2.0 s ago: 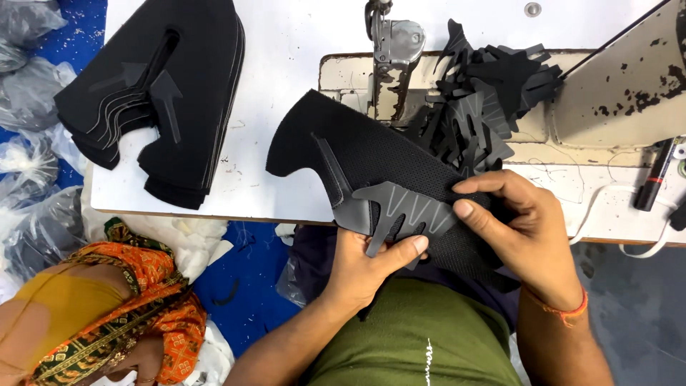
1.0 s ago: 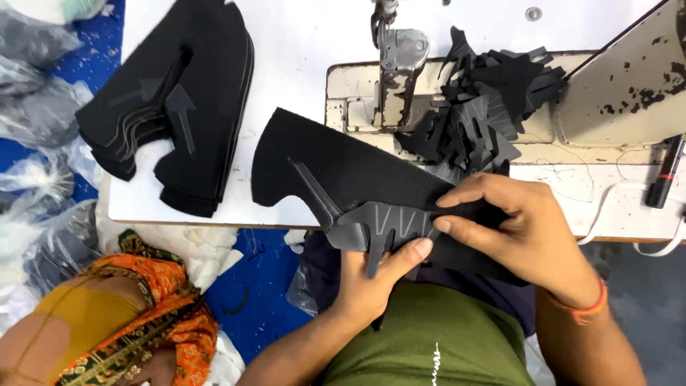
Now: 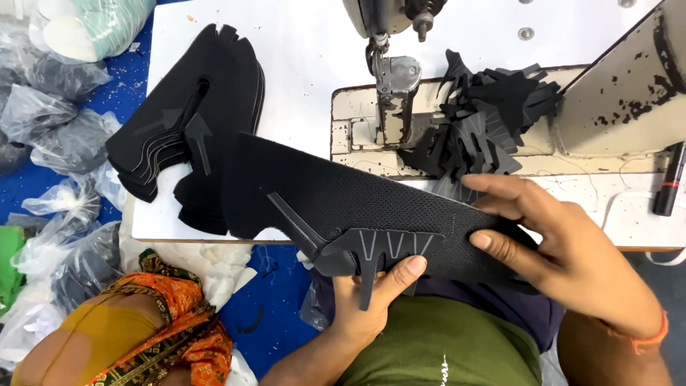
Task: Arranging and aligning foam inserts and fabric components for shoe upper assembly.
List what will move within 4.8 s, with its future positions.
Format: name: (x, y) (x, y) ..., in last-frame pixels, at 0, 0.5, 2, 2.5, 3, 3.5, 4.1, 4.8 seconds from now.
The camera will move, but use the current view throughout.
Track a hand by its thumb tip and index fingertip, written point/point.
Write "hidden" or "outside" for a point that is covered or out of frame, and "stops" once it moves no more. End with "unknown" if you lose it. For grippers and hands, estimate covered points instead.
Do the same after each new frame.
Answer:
black mesh shoe upper: (381, 211) (382, 211) (401, 212) (388, 211) (386, 208) (391, 208) (394, 210) (388, 209)
right hand: (480, 242)/(472, 181) (476, 248)/(473, 200) (487, 240)/(475, 200) (485, 246)/(477, 207) (472, 250)/(472, 206) (462, 252)/(468, 210) (483, 250)/(473, 210) (481, 241)/(475, 201)

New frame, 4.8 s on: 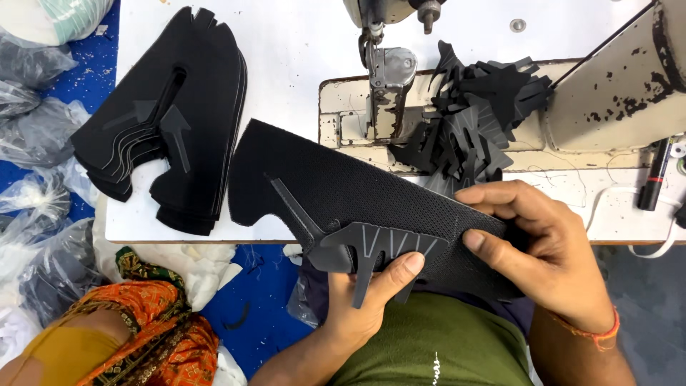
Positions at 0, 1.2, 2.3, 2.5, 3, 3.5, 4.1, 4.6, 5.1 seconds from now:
black mesh shoe upper: (377, 206) (389, 207) (389, 209) (389, 201) (390, 200) (383, 196) (389, 201) stops
gray pronged overlay piece: (384, 246) (425, 253) (430, 258) (427, 251) (422, 249) (418, 235) (421, 243) (426, 245) (433, 248)
left hand: (414, 262)/(405, 251) (362, 248)/(368, 258) (384, 268)/(381, 235) (379, 245)/(383, 235) (370, 238)/(375, 227) (363, 226)/(368, 242) (367, 233)/(368, 212) (369, 236)/(373, 228) (373, 257)/(375, 237)
right hand: (473, 239)/(466, 198) (486, 241)/(491, 202) (494, 246)/(492, 205) (493, 245)/(494, 208) (488, 244)/(491, 217) (475, 237)/(484, 194) (473, 246)/(474, 208) (475, 244)/(479, 214) (493, 241)/(494, 217)

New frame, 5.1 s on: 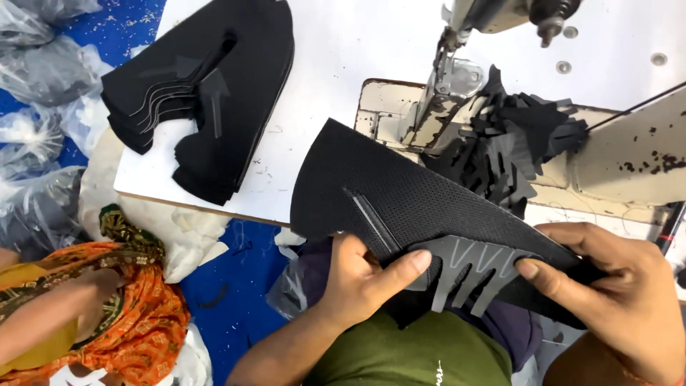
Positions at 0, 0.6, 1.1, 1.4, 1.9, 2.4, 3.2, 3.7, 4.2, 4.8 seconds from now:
black mesh shoe upper: (437, 212) (438, 220) (438, 210) (437, 210) (435, 210) (428, 221) (427, 221) (464, 197) (468, 148) (433, 172)
gray pronged overlay piece: (472, 264) (472, 268) (470, 258) (469, 259) (468, 259) (466, 268) (459, 273) (488, 263) (484, 206) (456, 219)
left hand: (417, 260)/(421, 241) (429, 254)/(428, 234) (435, 240)/(430, 227) (436, 240)/(432, 224) (432, 241)/(429, 226) (427, 252)/(423, 237) (418, 251)/(412, 228) (455, 229)/(452, 212) (354, 272)/(369, 228) (330, 240)/(331, 226)
right hand: (529, 269)/(532, 246) (525, 277)/(528, 250) (518, 270)/(523, 238) (515, 268)/(521, 238) (514, 268)/(519, 238) (515, 275)/(524, 238) (517, 286)/(523, 273) (522, 266)/(534, 218) (506, 207)/(519, 180) (476, 217)/(498, 201)

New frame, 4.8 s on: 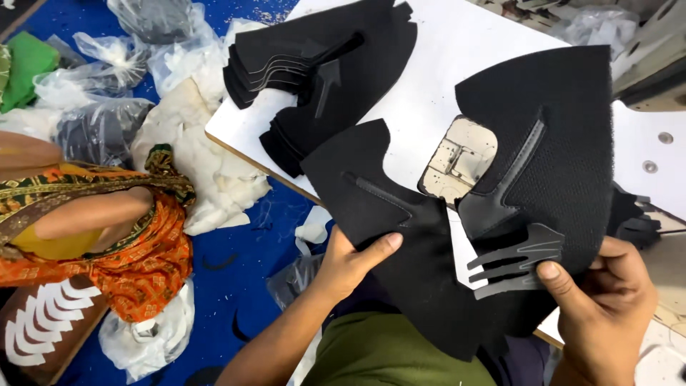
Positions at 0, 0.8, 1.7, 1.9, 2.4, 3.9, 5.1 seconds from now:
black mesh shoe upper: (520, 209) (497, 218) (537, 226) (545, 223) (547, 231) (542, 236) (468, 219)
gray pronged overlay piece: (522, 261) (490, 266) (520, 285) (523, 282) (527, 288) (508, 296) (542, 282)
left hand: (398, 240)/(399, 228) (477, 285)/(476, 234) (476, 266)/(481, 254) (480, 265)/(489, 251) (490, 273)/(497, 254) (525, 258)/(523, 244) (444, 231)/(443, 220)
right hand: (545, 265)/(573, 257) (504, 279)/(528, 247) (541, 272)/(577, 267) (546, 270)/(580, 275) (545, 275)/(580, 273) (526, 295)/(556, 268) (540, 296)/(560, 297)

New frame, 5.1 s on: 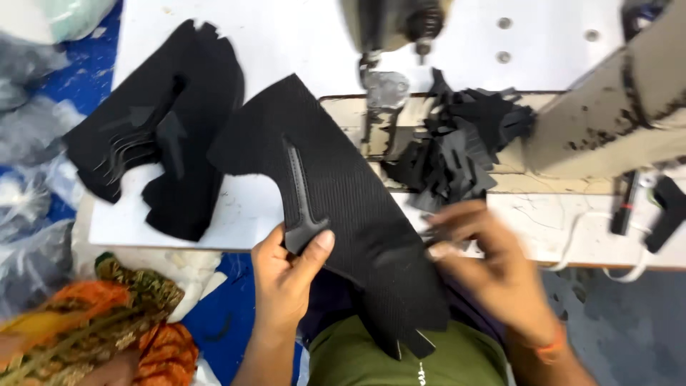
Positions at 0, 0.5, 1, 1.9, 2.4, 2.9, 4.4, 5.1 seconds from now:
black mesh shoe upper: (348, 214) (318, 193) (380, 194) (335, 307) (378, 309) (379, 316) (388, 270) (384, 256)
gray pronged overlay piece: (439, 238) (544, 238) (462, 248) (322, 339) (360, 334) (360, 339) (390, 275) (374, 260)
left hand: (330, 238)/(329, 226) (284, 212)/(287, 206) (271, 249)/(265, 227) (324, 291)/(331, 288) (333, 327)/(342, 286) (324, 330)/(338, 300) (375, 311)/(366, 306) (357, 293)/(354, 273)
right hand: (443, 252)/(459, 244) (541, 242)/(537, 236) (430, 236)/(433, 221) (343, 326)/(352, 302) (393, 314)/(391, 282) (403, 327)/(390, 296) (407, 301)/(404, 239) (424, 283)/(421, 241)

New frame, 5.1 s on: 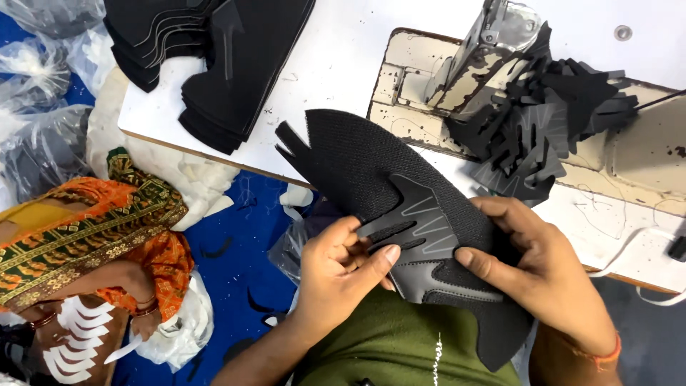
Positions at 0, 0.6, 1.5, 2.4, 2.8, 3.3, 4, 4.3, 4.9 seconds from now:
black mesh shoe upper: (429, 220) (431, 218) (435, 215) (436, 216) (424, 209) (425, 163) (500, 155) (506, 182) (345, 249)
gray pronged overlay piece: (416, 222) (422, 220) (437, 218) (435, 223) (417, 212) (417, 169) (465, 189) (467, 225) hidden
left hand: (393, 252)/(391, 230) (382, 246)/(391, 242) (393, 256)/(394, 256) (400, 258)/(395, 258) (397, 250)/(397, 233) (405, 215)/(402, 203) (446, 348)/(447, 309) (431, 191)/(426, 166) (384, 150)/(382, 118)
right hand: (464, 258)/(470, 213) (476, 255)/(480, 209) (487, 255)/(493, 204) (485, 255)/(494, 206) (477, 238)/(494, 188) (452, 255)/(487, 202) (497, 216)/(535, 214) (503, 240)/(539, 230) unknown

